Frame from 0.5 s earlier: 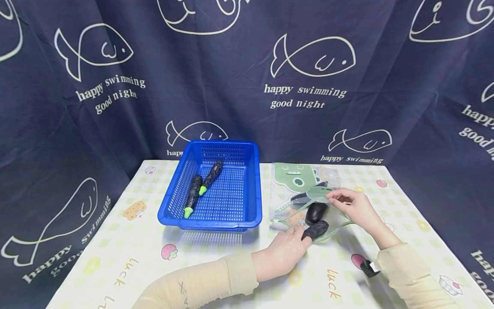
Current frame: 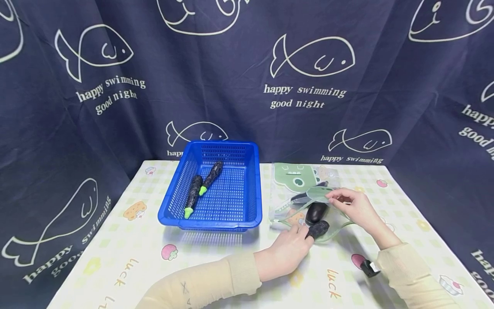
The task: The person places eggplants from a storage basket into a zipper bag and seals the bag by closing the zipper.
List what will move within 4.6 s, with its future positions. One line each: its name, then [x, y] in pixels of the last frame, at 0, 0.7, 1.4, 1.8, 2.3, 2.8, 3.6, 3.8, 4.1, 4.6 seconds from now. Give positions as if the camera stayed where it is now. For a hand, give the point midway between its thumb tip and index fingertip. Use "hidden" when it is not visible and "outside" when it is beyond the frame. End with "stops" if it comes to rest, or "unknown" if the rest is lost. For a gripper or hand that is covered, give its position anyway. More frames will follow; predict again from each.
dark eggplant with green stem: [315, 232] [318, 230] [321, 227] [323, 225] [324, 222] [324, 220] [325, 216] stops
left hand: [310, 248] [313, 245] [318, 243] [320, 240] [321, 238] [322, 236] [323, 233] [324, 231] stops

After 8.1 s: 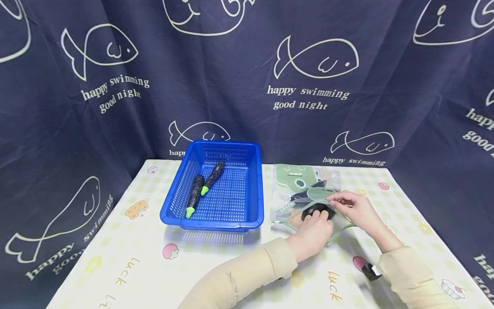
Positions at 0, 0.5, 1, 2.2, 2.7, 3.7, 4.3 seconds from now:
left hand: [331, 231] [332, 232] [331, 234] [321, 217] [312, 213] [282, 180] [256, 166]

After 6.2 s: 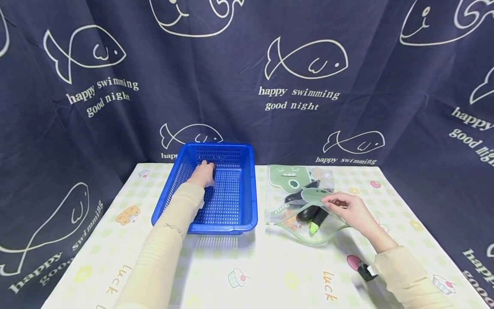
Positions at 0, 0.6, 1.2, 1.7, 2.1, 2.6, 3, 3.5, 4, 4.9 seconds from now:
dark eggplant with green stem: [203, 177] [203, 176] [205, 176] [209, 176] [213, 176] [215, 175] [217, 173] [219, 171] [221, 170] [226, 172]
left hand: [218, 175] [215, 174] [216, 173] [216, 174] [218, 173] [222, 171] [224, 169] [226, 167] [229, 166] [233, 168]

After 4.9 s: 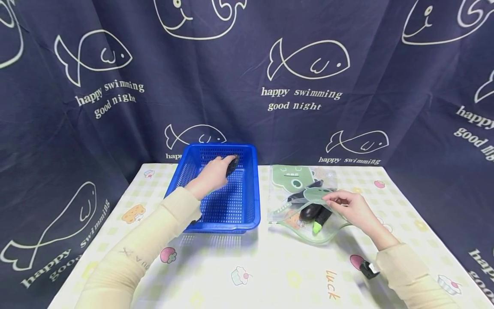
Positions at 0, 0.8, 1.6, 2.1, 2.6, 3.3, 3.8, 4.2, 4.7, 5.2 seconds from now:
dark eggplant with green stem: [228, 171] [235, 174] [246, 180] [257, 185] [266, 191] [278, 199] [286, 207] [290, 208] [296, 213] [304, 215]
left hand: [236, 168] [241, 173] [252, 178] [262, 185] [270, 191] [281, 201] [289, 209] [293, 212] [298, 215] [307, 218]

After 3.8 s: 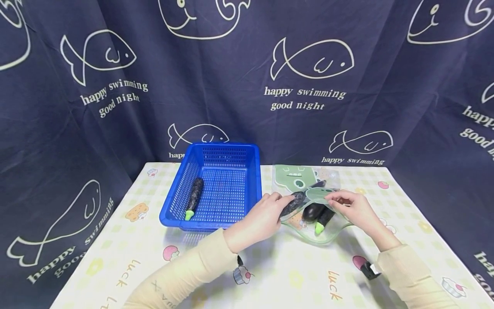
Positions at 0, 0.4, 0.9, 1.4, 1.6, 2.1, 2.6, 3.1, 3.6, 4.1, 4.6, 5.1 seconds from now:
dark eggplant with green stem: [288, 207] [292, 208] [299, 213] [306, 215] [309, 217] [315, 222] [320, 225] [323, 229] [326, 230] [326, 228] [326, 226] [329, 223]
left hand: [292, 209] [295, 212] [300, 215] [309, 219] [311, 220] [317, 227] [320, 229] [324, 234] [325, 237] [326, 236] [329, 235] [332, 232]

